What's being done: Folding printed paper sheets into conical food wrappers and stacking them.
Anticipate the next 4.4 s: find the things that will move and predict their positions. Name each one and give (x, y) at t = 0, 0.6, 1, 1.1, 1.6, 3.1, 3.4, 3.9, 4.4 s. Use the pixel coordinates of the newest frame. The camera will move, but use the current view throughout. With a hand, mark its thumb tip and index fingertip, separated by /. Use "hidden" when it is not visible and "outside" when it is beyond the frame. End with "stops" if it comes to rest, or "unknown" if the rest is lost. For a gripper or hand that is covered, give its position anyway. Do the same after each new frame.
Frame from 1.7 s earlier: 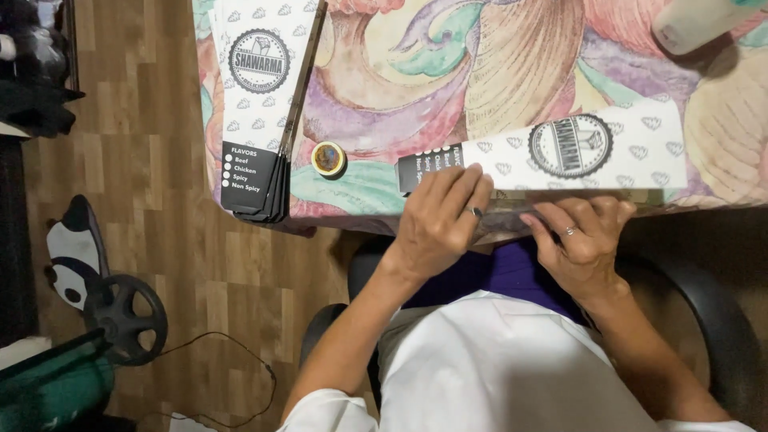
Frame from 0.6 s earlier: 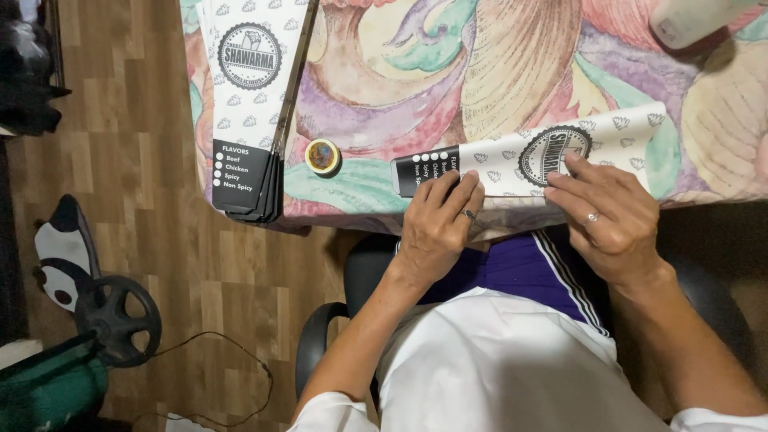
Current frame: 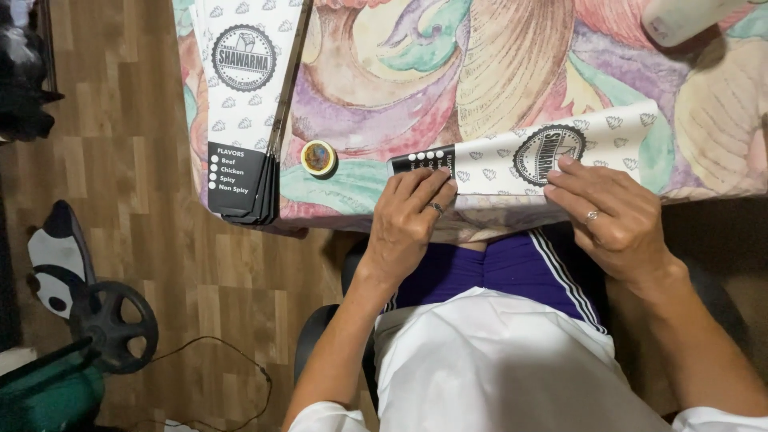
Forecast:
left hand: (446, 189)/(451, 183) (440, 189)/(448, 186) (442, 187)/(449, 186) (444, 188)/(450, 186) (450, 190)/(455, 184) (460, 184)/(473, 186) (468, 186)/(466, 209) (471, 195)/(475, 179) (483, 202)/(510, 182)
right hand: (581, 194)/(550, 190) (600, 195)/(585, 192) (598, 195)/(586, 191) (596, 198)/(588, 190) (601, 192)/(596, 189) (547, 194)/(550, 190) (539, 195)/(538, 191) (525, 204)/(524, 194) (525, 197)/(530, 194)

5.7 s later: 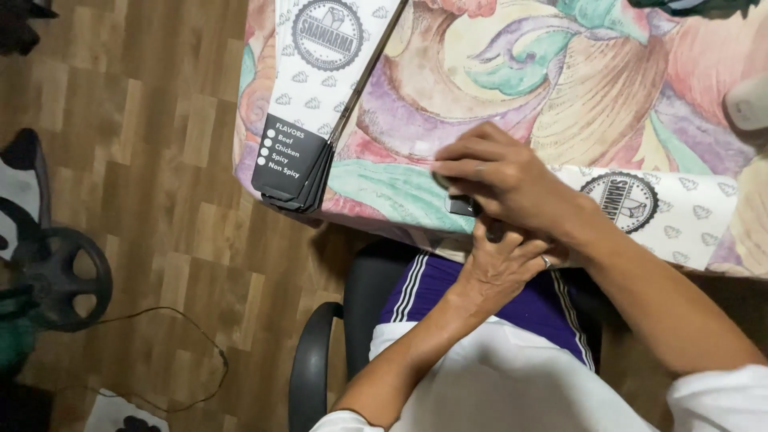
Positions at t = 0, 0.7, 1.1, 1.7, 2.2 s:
small yellow tape roll: (442, 175) (629, 176) (692, 146) (675, 171) (471, 178)
left hand: (533, 253)/(553, 254) (520, 233)/(576, 224) (520, 233)/(576, 225) (537, 246)/(573, 229) (532, 249)/(543, 250)
right hand: (451, 188)/(440, 167) (630, 186)/(629, 163) (698, 155)/(695, 125) (659, 181)/(673, 164) (470, 188)/(470, 173)

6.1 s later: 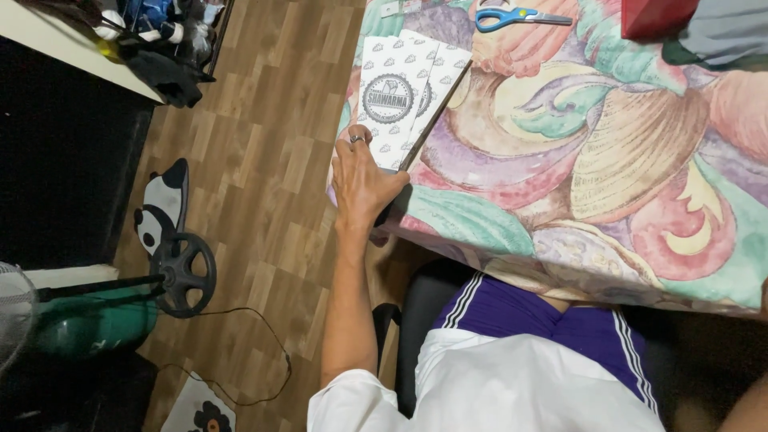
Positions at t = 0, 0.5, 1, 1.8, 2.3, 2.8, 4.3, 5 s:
stack of folded shawarma wrappers: (391, 122) (393, 129) (416, 128) (526, 209) (526, 214) (534, 212) (555, 185) (514, 187)
folded shawarma wrapper: hidden hidden hidden hidden hidden hidden (568, 188) (626, 184)
left hand: (397, 179)/(367, 143) (413, 192)/(368, 156) (419, 209)/(425, 161) (526, 260)/(534, 235) (524, 254)/(526, 232) (509, 229)/(516, 230) (548, 230)/(553, 210) (527, 235)/(515, 204)

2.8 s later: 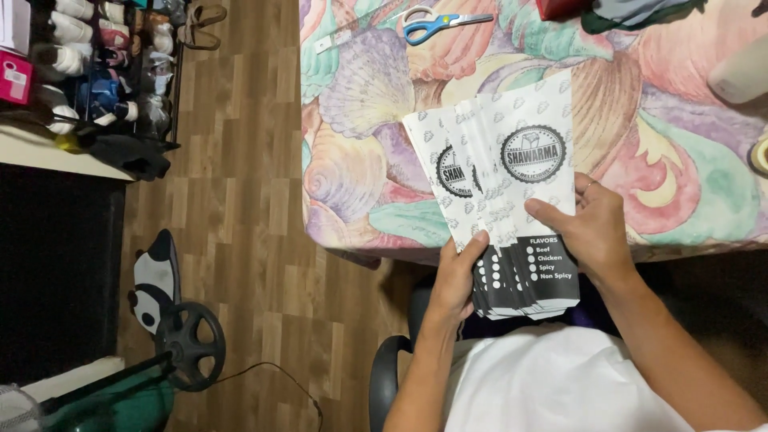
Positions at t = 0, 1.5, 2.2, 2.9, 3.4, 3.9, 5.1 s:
stack of folded shawarma wrappers: (504, 198) (513, 169) (477, 180) (481, 180) (464, 179) (462, 181) (481, 196)
folded shawarma wrapper: hidden (530, 167) (584, 150) hidden hidden hidden hidden
folded shawarma wrapper: hidden hidden hidden (493, 181) (566, 149) hidden hidden
folded shawarma wrapper: hidden hidden hidden hidden (474, 179) (548, 162) hidden
left hand: (484, 220)/(493, 220) (521, 212)/(521, 192) (504, 221)/(486, 194) (508, 215)/(481, 203) (493, 216)/(475, 195) (510, 218)/(489, 194) (536, 213)/(505, 208)
right hand: (530, 204)/(549, 179) (520, 197)/(542, 169) (593, 164)/(651, 121) (586, 160)/(616, 149) (573, 164)/(604, 160) (551, 179)/(568, 179) (524, 200)/(541, 199)

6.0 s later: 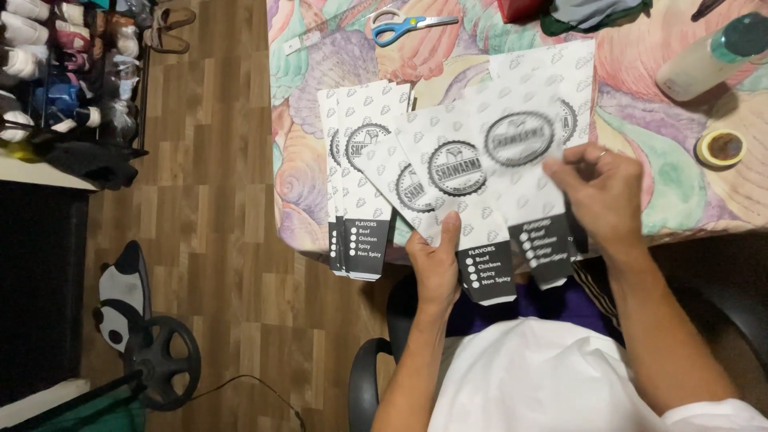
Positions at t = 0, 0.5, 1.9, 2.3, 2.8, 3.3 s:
folded shawarma wrapper: (526, 168) (551, 152) (551, 152) hidden hidden hidden
folded shawarma wrapper: hidden (463, 194) (502, 192) (550, 154) (564, 158) (576, 137)
folded shawarma wrapper: hidden hidden hidden (473, 194) (480, 198) (532, 183)
left hand: (453, 214)/(459, 218) (456, 214)/(456, 205) (473, 214)/(468, 197) (461, 215)/(458, 200) (466, 217)/(461, 203) (483, 222)/(477, 207)
right hand: (546, 163)/(556, 160) (576, 156)/(594, 130) (522, 189)/(536, 183) (566, 148)/(587, 149) (582, 146)/(608, 139) (543, 170)/(562, 167)

